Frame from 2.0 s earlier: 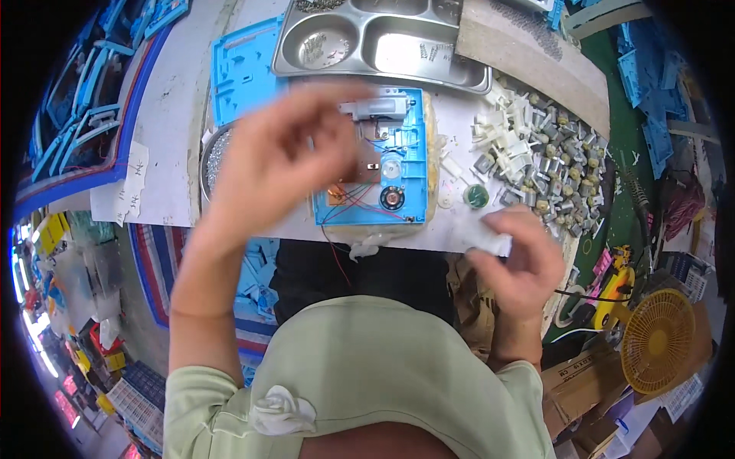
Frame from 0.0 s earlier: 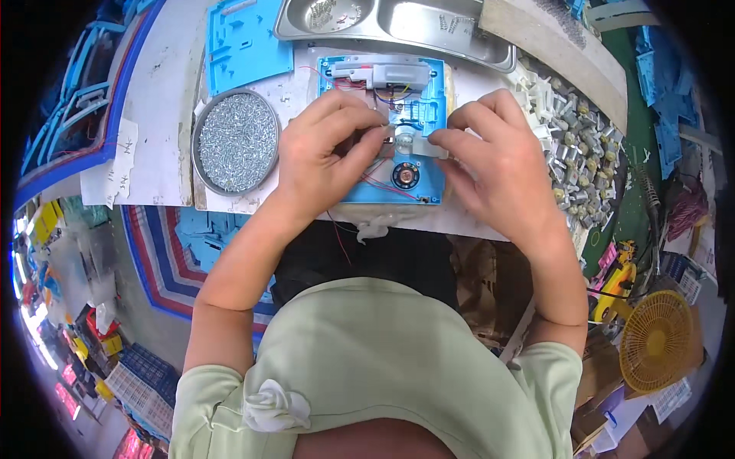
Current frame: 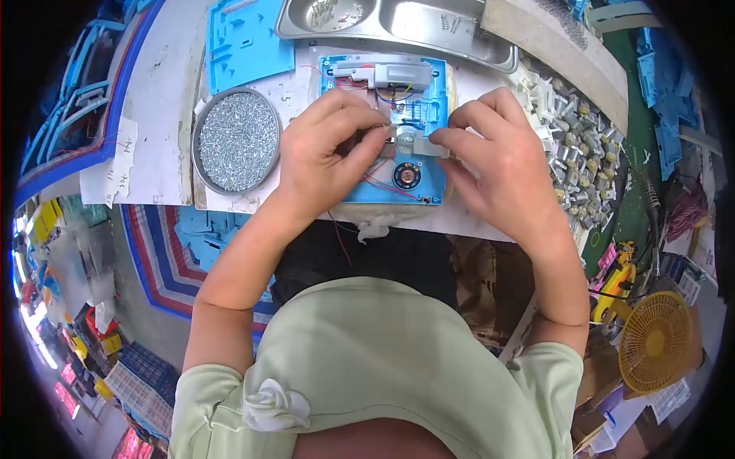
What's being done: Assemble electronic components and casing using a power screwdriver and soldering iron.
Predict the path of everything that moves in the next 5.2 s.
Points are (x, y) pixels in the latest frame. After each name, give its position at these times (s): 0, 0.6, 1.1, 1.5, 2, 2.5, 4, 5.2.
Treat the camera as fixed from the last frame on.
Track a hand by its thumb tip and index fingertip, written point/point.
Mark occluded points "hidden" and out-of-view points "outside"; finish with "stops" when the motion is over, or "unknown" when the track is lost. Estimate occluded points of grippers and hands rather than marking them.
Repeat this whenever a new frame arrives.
small metal solenoid with white plunger: hidden hidden (578, 141) (519, 156) (544, 176) (576, 180) (446, 208) (417, 212)
left hand: (384, 131)/(384, 122) (391, 148)/(396, 130) (387, 169)/(400, 141) (469, 163)/(476, 144) (522, 181)/(514, 178) (559, 31)/(551, 22) (407, 227)/(409, 201) (392, 214)/(390, 208)
right hand: (451, 162)/(441, 140) (434, 160)/(430, 144) (572, 143)/(584, 137) (525, 172)/(516, 148) (520, 194)/(552, 139) (561, 192)/(582, 158) (444, 231)/(431, 179) (419, 221)/(424, 209)

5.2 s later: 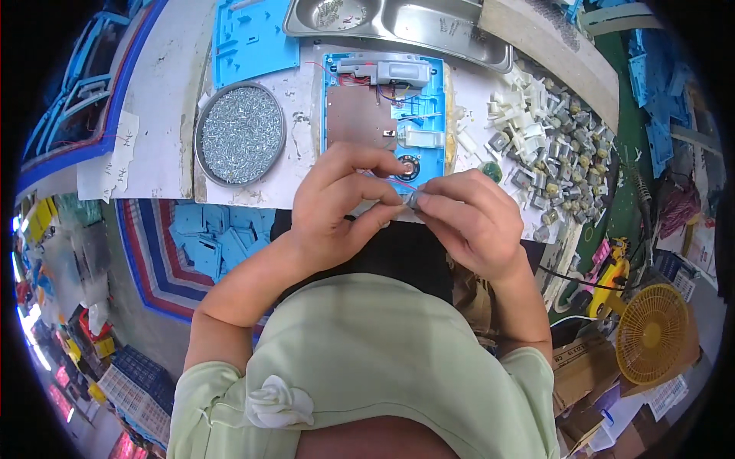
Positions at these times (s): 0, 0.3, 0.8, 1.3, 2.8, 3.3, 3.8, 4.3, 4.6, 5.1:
small metal solenoid with white plunger: (418, 202) (437, 193) (498, 140) (428, 109) (420, 107) (421, 106) (425, 111) stops
black soldering iron: (647, 224) (647, 224) (647, 224) (647, 224) (647, 224) (647, 224) (647, 224) (647, 224) (647, 224) (634, 271)
left hand: (393, 204)/(392, 197) (385, 187)/(386, 170) (415, 130)/(415, 116) (386, 169)/(393, 157) (376, 109)/(379, 94) (388, 104)/(393, 93) (384, 102)/(390, 88) (410, 108)/(421, 98) (412, 113)/(420, 106) (409, 118)/(418, 108)
right hand: (420, 212)/(426, 197) (439, 203)/(445, 183) (494, 154)/(508, 130) (435, 119)/(434, 99) (411, 103)/(413, 93) (419, 106)/(426, 94) (421, 116)/(426, 108) (590, 190)/(595, 177) (643, 234)/(634, 225) (633, 273)/(638, 262)

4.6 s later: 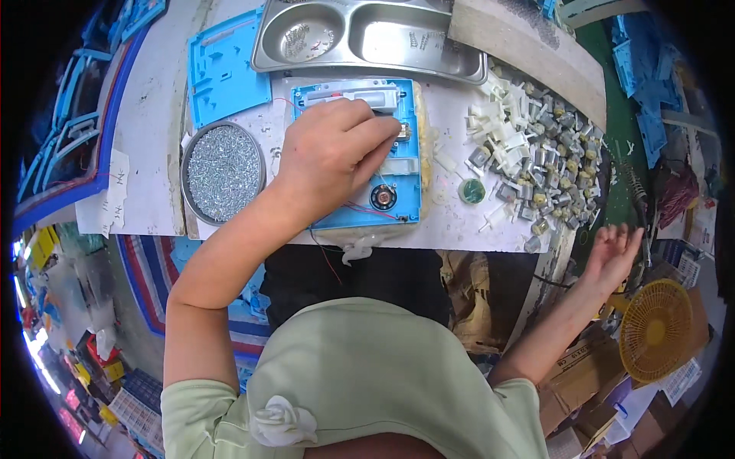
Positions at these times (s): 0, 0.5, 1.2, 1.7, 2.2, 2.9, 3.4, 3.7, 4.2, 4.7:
black soldering iron: (645, 229) (627, 263) (484, 208) (484, 211) (486, 207) (486, 202) (472, 206) (472, 207) (470, 206) (481, 206)
left hand: (385, 140)/(390, 132) (383, 144)/(390, 134) (378, 149)/(391, 139) (379, 150)/(390, 139) (377, 148)/(389, 139) (380, 135)/(390, 128) (380, 136)/(387, 130) (380, 136)/(387, 130) (380, 138)/(388, 130) (383, 136)/(377, 140)
right hand: (639, 230)/(629, 222) (631, 274)/(635, 261) (452, 203)/(470, 182) (452, 203)/(471, 182) (455, 201)/(475, 181) (454, 193)/(474, 173) (441, 193)/(459, 172) (444, 198)/(459, 180) (443, 196)/(458, 178) (453, 196)/(470, 179)

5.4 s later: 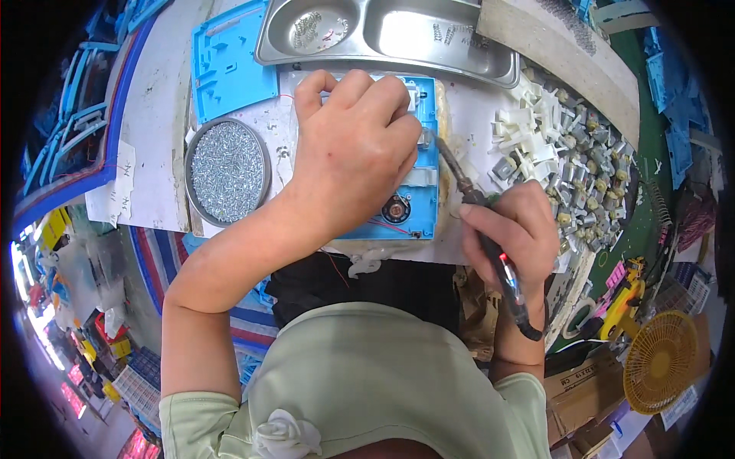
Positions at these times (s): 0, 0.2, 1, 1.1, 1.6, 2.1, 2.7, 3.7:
black soldering iron: (491, 238) (502, 233) (511, 234) (510, 234) (514, 233) (527, 219) (434, 170) (497, 174)
left hand: (402, 141)/(395, 145) (403, 139)/(395, 144) (398, 139)/(404, 137) (399, 140)/(404, 135) (377, 129)/(378, 115) (299, 127)/(300, 107) (326, 136)/(328, 122) (363, 131)/(360, 122)
right hand: (467, 218)/(464, 206) (476, 216)/(483, 208) (486, 220)/(520, 202) (485, 222)/(519, 201) (493, 220)/(524, 202) (505, 213)/(531, 190) (412, 174)/(404, 128) (445, 167)/(474, 120)

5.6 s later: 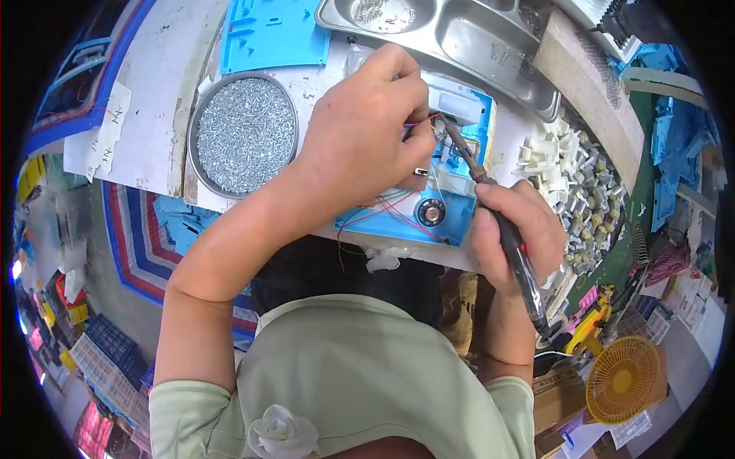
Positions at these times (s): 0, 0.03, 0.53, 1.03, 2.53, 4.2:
black soldering iron: (503, 221) (503, 221) (507, 221) (522, 225) (480, 121) (518, 213)
right hand: (477, 206)/(484, 184) (476, 205)/(484, 183) (477, 205)/(488, 183) (497, 221)/(512, 196) (452, 127)/(453, 61) (489, 200)/(496, 172)

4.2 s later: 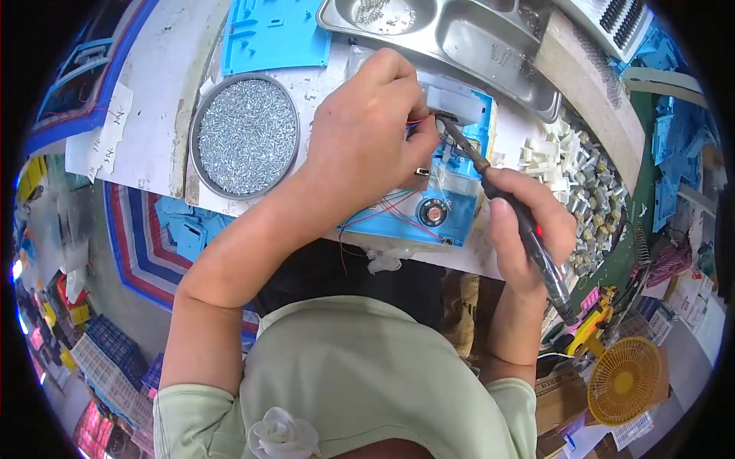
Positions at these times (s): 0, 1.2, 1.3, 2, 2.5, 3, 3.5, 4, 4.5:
black soldering iron: (519, 213) (538, 221) (514, 190) (554, 240) (520, 275) (514, 267) (524, 271) stops
left hand: (421, 122)/(412, 113) (434, 168)/(438, 161) (433, 165)/(435, 158) (427, 179)/(433, 174) (418, 191)/(427, 186) (421, 192)/(429, 187) (420, 192)/(431, 186) (419, 194)/(424, 189) (422, 202)/(427, 196)
right hand: (490, 201)/(497, 173) (495, 217)/(533, 174) (466, 193)/(513, 139) (523, 236)/(551, 206) (498, 272)/(508, 250) (495, 263)/(503, 243) (503, 270)/(513, 247) (503, 271)/(514, 249) (497, 268)/(506, 247)

